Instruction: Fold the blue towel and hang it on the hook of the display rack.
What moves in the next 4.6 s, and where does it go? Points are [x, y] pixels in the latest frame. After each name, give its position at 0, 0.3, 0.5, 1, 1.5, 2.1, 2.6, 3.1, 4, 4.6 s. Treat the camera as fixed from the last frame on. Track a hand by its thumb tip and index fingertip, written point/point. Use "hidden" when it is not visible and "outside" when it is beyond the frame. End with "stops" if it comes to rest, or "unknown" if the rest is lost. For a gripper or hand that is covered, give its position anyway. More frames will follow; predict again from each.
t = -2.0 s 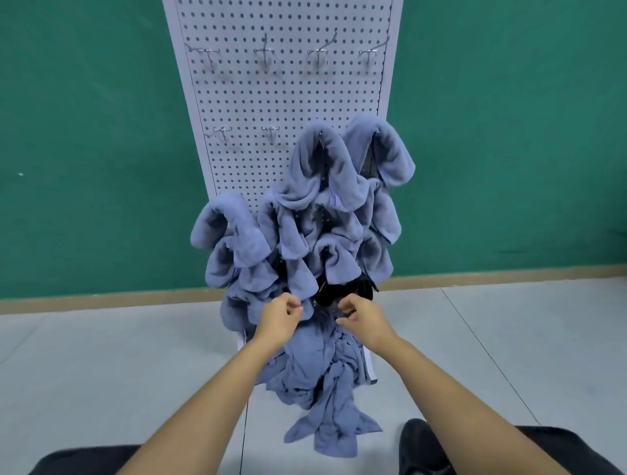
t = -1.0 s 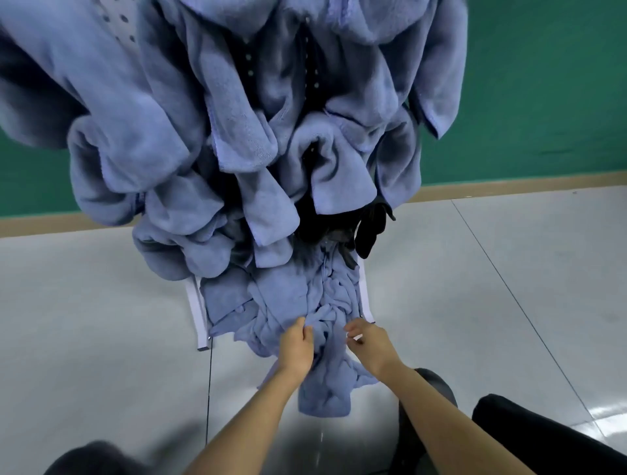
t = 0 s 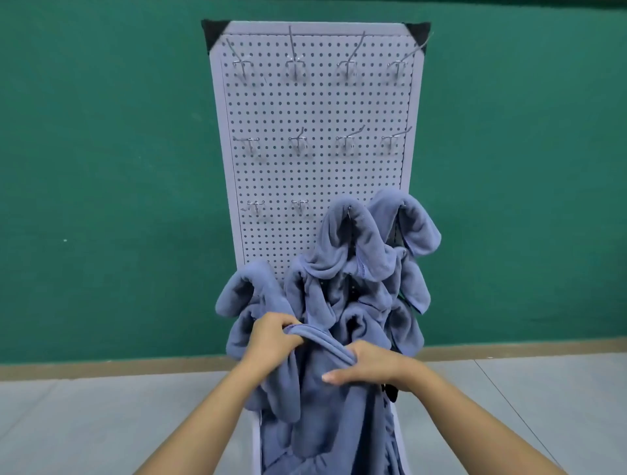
blue towel: [328, 397] [343, 371] [350, 365] [341, 384] [362, 381] [324, 379] [330, 365] [345, 403] [332, 365] [320, 386]
left hand: [302, 335]/[302, 343] [311, 319]/[305, 324] [315, 316]/[327, 333] [292, 306]/[315, 317] [348, 378]/[342, 382] [317, 313]/[328, 322] [289, 309]/[292, 297] [274, 303]/[279, 308] [254, 304]/[263, 291] [254, 318]/[255, 306]
right hand: [321, 376]/[347, 370] [344, 302]/[332, 307] [363, 285]/[347, 285] [367, 290]/[357, 315] [369, 292]/[351, 300] [364, 293]/[346, 302] [362, 307]/[353, 311] [390, 302]/[376, 306] [394, 307]/[379, 308] [401, 320]/[401, 305]

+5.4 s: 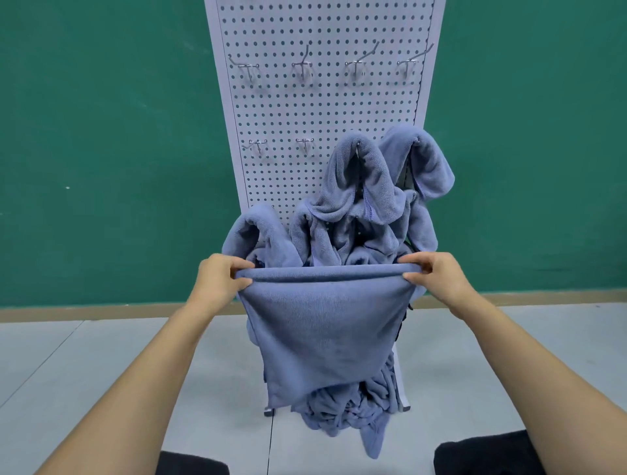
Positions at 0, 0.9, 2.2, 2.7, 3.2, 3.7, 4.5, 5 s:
blue towel: [323, 328] [342, 343] [349, 334] [319, 333] [337, 334] [362, 303] [294, 295] [314, 253]
left hand: [246, 280]/[253, 269] [327, 257]/[323, 280] [329, 273]/[323, 277] [336, 253]/[331, 254] [324, 264]/[323, 240] [359, 301]/[336, 277] [291, 263]/[293, 268] [298, 234]/[303, 239]
right hand: [405, 277]/[397, 261] [338, 261]/[339, 261] [347, 271]/[352, 274] [343, 261]/[330, 262] [342, 277]/[334, 260] [350, 249]/[366, 249] [318, 268]/[324, 253] [331, 230]/[317, 216]

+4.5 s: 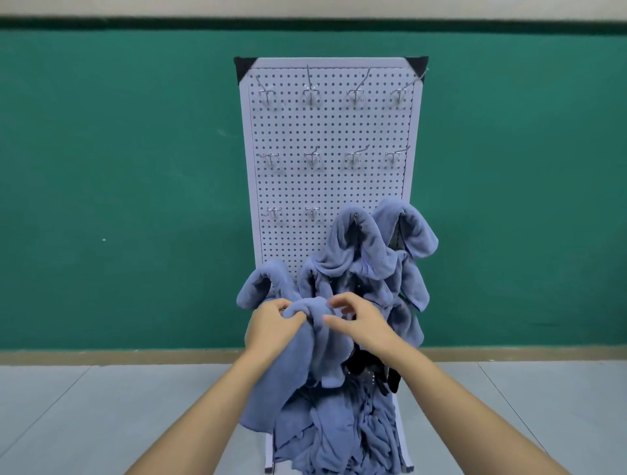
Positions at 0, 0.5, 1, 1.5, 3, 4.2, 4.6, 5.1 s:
blue towel: [299, 343] [315, 292] [317, 218] [314, 220] [314, 238] stops
blue towel: hidden hidden hidden hidden hidden outside [343, 465] [360, 405]
left hand: [300, 313]/[301, 318] [306, 288]/[310, 293] [293, 223]/[302, 210] [292, 211]/[299, 207] [322, 414]/[325, 412] outside [327, 453]/[312, 464] [349, 366]/[340, 354]
right hand: [322, 318]/[327, 305] [333, 286]/[322, 274] [337, 217]/[337, 213] [329, 202]/[327, 203] [387, 414]/[384, 419] outside [345, 432]/[361, 434] [347, 339]/[349, 346]

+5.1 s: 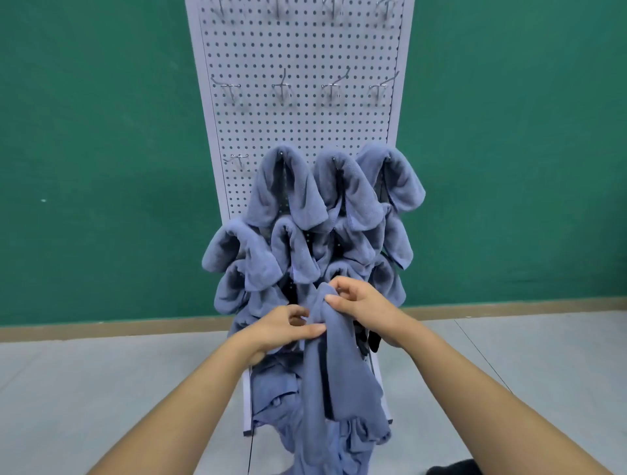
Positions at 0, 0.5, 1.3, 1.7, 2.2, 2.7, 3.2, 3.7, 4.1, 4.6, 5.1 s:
blue towel: [338, 367] [302, 349] [312, 351] [297, 300] [298, 303] [306, 322] [304, 314] [297, 317] [308, 322] [311, 334] [301, 338]
left hand: [325, 327]/[316, 315] [303, 282]/[304, 295] [330, 326]/[331, 318] [272, 239]/[291, 243] [275, 236]/[292, 240] [243, 259]/[254, 262] [234, 246]/[252, 246] [229, 252]/[239, 254] [224, 253]/[234, 256] [224, 282]/[225, 273] [215, 292]/[216, 298]
right hand: [324, 297]/[326, 305] [313, 309]/[313, 282] [310, 280]/[304, 266] [335, 260]/[329, 286] [322, 249]/[299, 265] [350, 259]/[346, 255] [367, 257]/[358, 257] [356, 282]/[351, 280] [383, 259]/[381, 251] [385, 269]/[386, 256] [384, 277]/[385, 282]

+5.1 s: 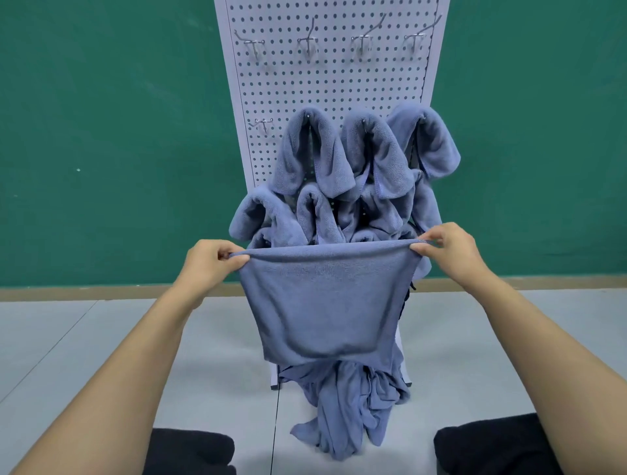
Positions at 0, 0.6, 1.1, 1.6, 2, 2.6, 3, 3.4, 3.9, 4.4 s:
blue towel: [328, 304] [324, 319] [328, 290] [350, 308] [341, 316] [334, 279] [340, 311] [352, 268] [315, 246] [284, 241]
left hand: [245, 258]/[246, 263] [314, 238]/[316, 246] [320, 235]/[329, 236] [330, 244]/[325, 240] [330, 258]/[316, 276] [326, 247]/[329, 230] [322, 237]/[320, 222] [335, 272]/[324, 256] [304, 245]/[305, 233] [285, 219]/[295, 212]
right hand: [413, 246]/[414, 251] [334, 237]/[339, 244] [352, 241]/[353, 213] [350, 251]/[357, 252] [355, 262]/[369, 263] [353, 239]/[352, 231] [342, 246]/[345, 242] [342, 220]/[357, 219] [366, 158]/[393, 173] [290, 236]/[297, 200]

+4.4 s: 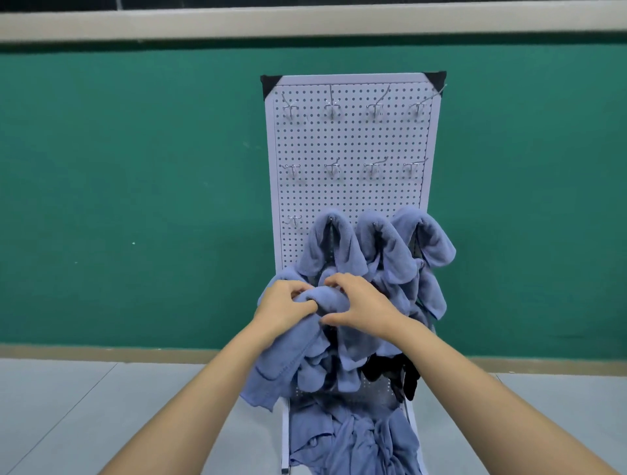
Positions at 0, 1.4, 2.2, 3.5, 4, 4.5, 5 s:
blue towel: [313, 323] [292, 238] [285, 242] stops
blue towel: hidden hidden hidden hidden hidden outside [323, 432]
pile of blue towels: [355, 439] [355, 439] [355, 439] [353, 449] [347, 465] [355, 470] [355, 470]
left hand: [314, 304]/[321, 299] [276, 235]/[282, 220] [311, 352]/[305, 346] [345, 465]/[338, 458] [326, 454]/[324, 458] [303, 459]/[303, 464] [327, 390]/[313, 389]
right hand: [318, 319]/[323, 288] [304, 232]/[301, 226] [359, 377]/[362, 366] outside/[365, 465] outside [345, 469]/[345, 460] [343, 396]/[350, 396]

